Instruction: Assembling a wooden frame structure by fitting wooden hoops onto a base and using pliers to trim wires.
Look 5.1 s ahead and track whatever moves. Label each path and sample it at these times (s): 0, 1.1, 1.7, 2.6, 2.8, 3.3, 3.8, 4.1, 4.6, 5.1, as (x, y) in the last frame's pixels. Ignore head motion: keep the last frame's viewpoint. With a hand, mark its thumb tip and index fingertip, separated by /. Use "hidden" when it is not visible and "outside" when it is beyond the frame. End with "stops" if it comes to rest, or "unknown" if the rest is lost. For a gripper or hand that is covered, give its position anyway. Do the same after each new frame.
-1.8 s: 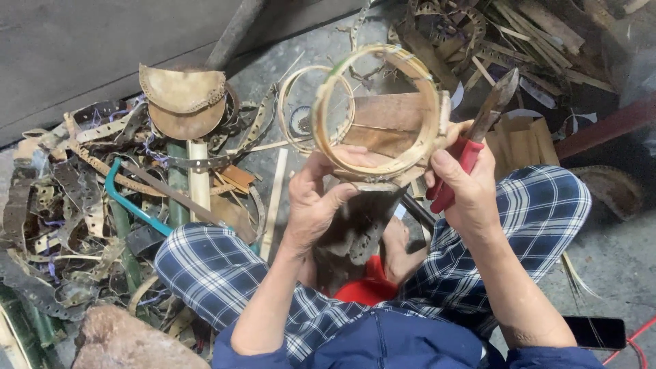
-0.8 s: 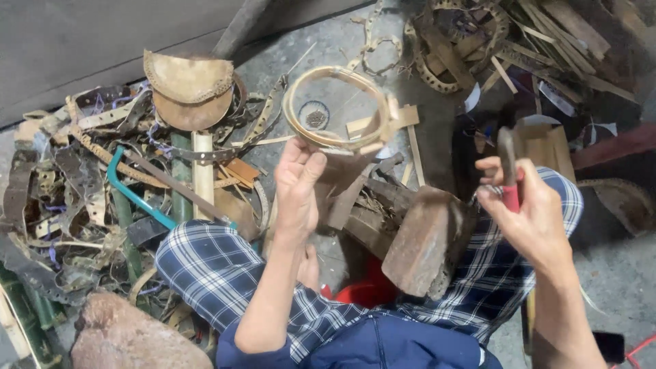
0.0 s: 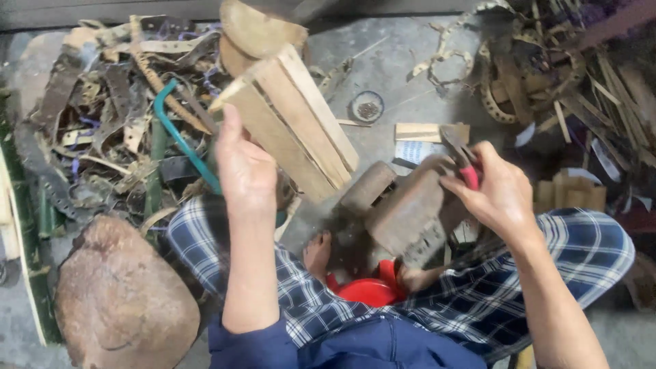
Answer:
wooden slat frame with bamboo hoops: (289, 123) (325, 124) (393, 176) (385, 170) (381, 164) (388, 132) (388, 135) (388, 133) (401, 131) (398, 148)
red-handled pliers: (463, 164) (464, 144) (518, 185) (488, 187) (485, 185) (495, 167) (484, 164) (483, 166) hidden hidden
left hand: (226, 111)/(240, 101) (303, 190)/(287, 152) (418, 280)/(412, 244) (428, 255)/(418, 234) (436, 250)/(436, 233) (428, 199)/(430, 203) (434, 198)/(440, 196) (433, 198)/(431, 200) (428, 199)/(430, 201) (425, 216)/(424, 211)
right hand: (443, 184)/(469, 166) (438, 162)/(453, 152) (513, 210)/(495, 195) (463, 202)/(469, 188) (459, 195)/(469, 180) (453, 161)/(482, 157) (459, 156)/(470, 149) (474, 150)/(471, 149) (452, 207)/(474, 201) (445, 159)/(445, 129)

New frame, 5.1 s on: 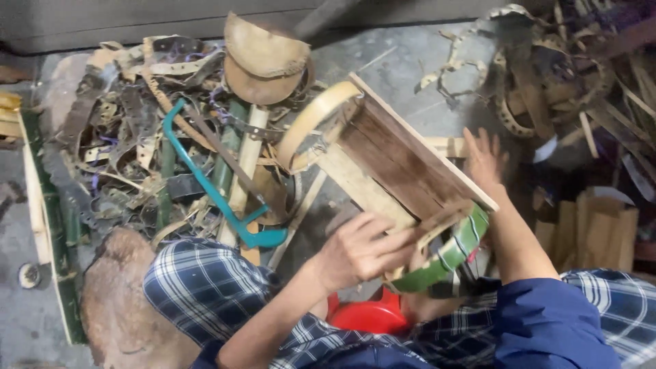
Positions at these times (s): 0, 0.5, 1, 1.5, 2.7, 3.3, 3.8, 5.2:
wooden slat frame with bamboo hoops: (387, 176) (399, 176) (392, 180) (399, 161) (475, 150) (553, 149) (587, 144) (570, 168)
left hand: (413, 253)/(415, 244) (425, 260)/(418, 254) (415, 262)/(413, 255) (363, 251)/(356, 214) (366, 217)/(352, 170) (356, 246)/(362, 213) (345, 251)/(365, 219) (405, 163)/(424, 146)
right hand: (467, 163)/(466, 131) (456, 171)/(464, 136) (506, 217)/(465, 150) (434, 205)/(447, 181) (474, 214)/(497, 195) (539, 209)/(545, 197) (572, 206)/(583, 190) (564, 233)/(552, 228)

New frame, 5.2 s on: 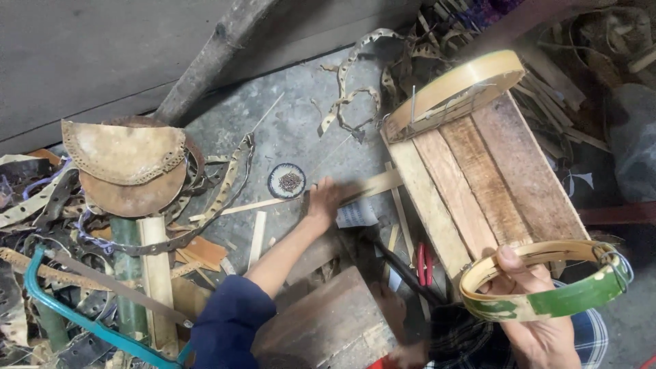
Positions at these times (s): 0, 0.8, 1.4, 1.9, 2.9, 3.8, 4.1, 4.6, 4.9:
wooden slat frame with bamboo hoops: (487, 190) (445, 224) (349, 241) (353, 268) (358, 285) (351, 275) (352, 278) (360, 283) (352, 302)
pale wooden slat with dark streak: (367, 187) (277, 304) (292, 310) (296, 301) (304, 315) (290, 297) (297, 294) (305, 292) (314, 368)
left hand: (328, 202)/(340, 179) outside/(311, 366) outside (334, 362)/outside (316, 344)/(275, 303) (344, 366)/(343, 363) (350, 367)/(341, 363) outside/(185, 355) (232, 317)/(196, 257)
right hand: (510, 257)/(497, 252) (463, 294)/(480, 264) (397, 308)/(405, 311) (402, 322)/(404, 330) (397, 327)/(411, 325) (398, 313)/(410, 302) (411, 323)/(417, 315) (411, 328)/(426, 313) (409, 333)/(422, 302)

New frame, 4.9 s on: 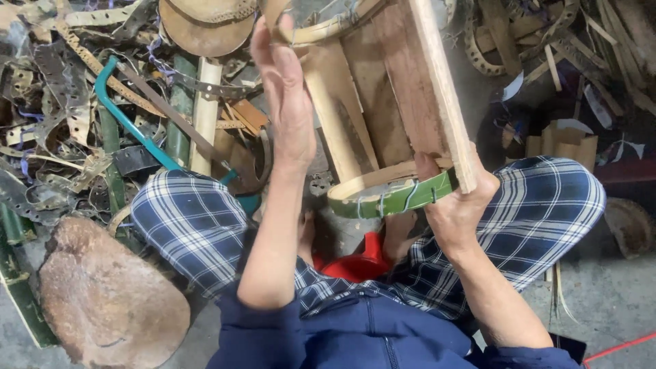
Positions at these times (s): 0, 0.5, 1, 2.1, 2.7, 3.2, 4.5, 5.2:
wooden slat frame with bamboo hoops: (381, 100) (389, 105) (392, 99) (393, 96) (391, 94) (394, 91) (381, 99) (385, 104)
pale wooden slat with dark streak: (338, 111) (342, 108) (343, 105) (345, 100) (343, 98) (339, 96) (340, 100) (345, 101)
left hand: (287, 59)/(271, 16) (302, 52)/(287, 17) (321, 28)/outside (321, 20)/(319, 13) (304, 119)/(303, 80) (370, 188)/(347, 161) (353, 170)/(346, 178) (352, 171)/(346, 179)
right hand: (419, 160)/(440, 130) (418, 158)/(438, 136) (417, 158)/(433, 137) (416, 154)/(433, 132) (419, 151)/(432, 137) (417, 146)/(426, 146) (408, 151)/(421, 143) (410, 153)/(424, 143)

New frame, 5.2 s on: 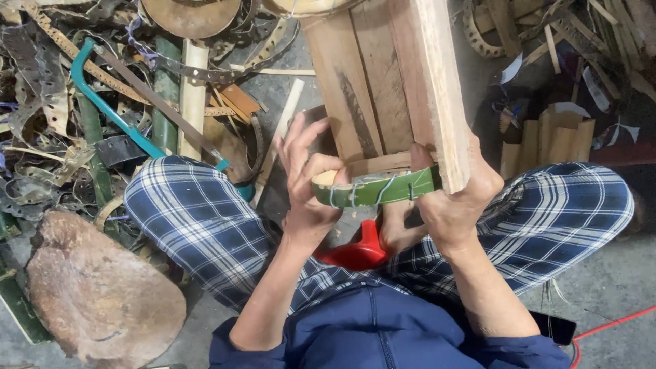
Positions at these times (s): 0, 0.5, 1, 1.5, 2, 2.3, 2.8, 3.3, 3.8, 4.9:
wooden slat frame with bamboo hoops: (387, 90) (387, 93) (382, 88) (376, 92) (378, 102) (382, 100) (377, 103) (379, 101) (377, 104) hidden
right hand: (415, 145)/(431, 134) (415, 186)/(437, 160) (410, 181)/(429, 172) (413, 185)/(432, 138) (409, 170)/(424, 151) (475, 175)/(517, 101) (544, 120)/(562, 111) (403, 172)/(432, 128) (492, 116)/(507, 93) (367, 38)/(367, 36)

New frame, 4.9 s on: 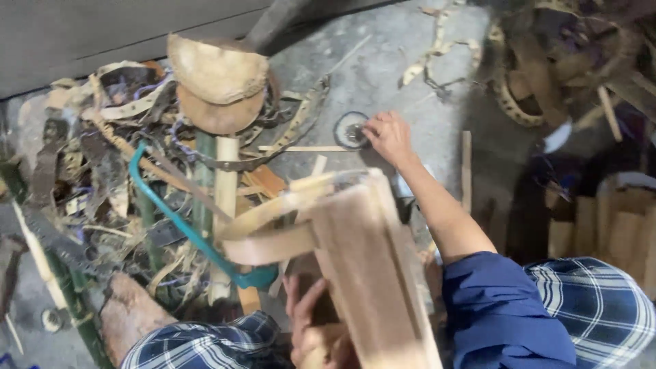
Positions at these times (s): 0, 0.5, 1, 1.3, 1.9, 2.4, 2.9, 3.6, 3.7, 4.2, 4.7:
wooden slat frame with bamboo hoops: hidden (396, 289) (351, 253) (323, 269) (331, 276) (323, 286) (324, 300) (339, 289) (343, 285) (347, 279) (348, 275)
pale wooden slat with dark streak: hidden (359, 279) (324, 255) (294, 265) (286, 283) (283, 283) (296, 282) (299, 276) (305, 272) (310, 266) (313, 265)
right hand: (365, 131)/(365, 129) (364, 138)/(366, 136) (441, 127)/(451, 115) (467, 302)/(474, 311) (359, 353)/(360, 353) (343, 358)/(346, 356) (320, 367)/(316, 365) outside (483, 347)/(492, 347) (512, 237)/(522, 229) (488, 269)/(488, 253)

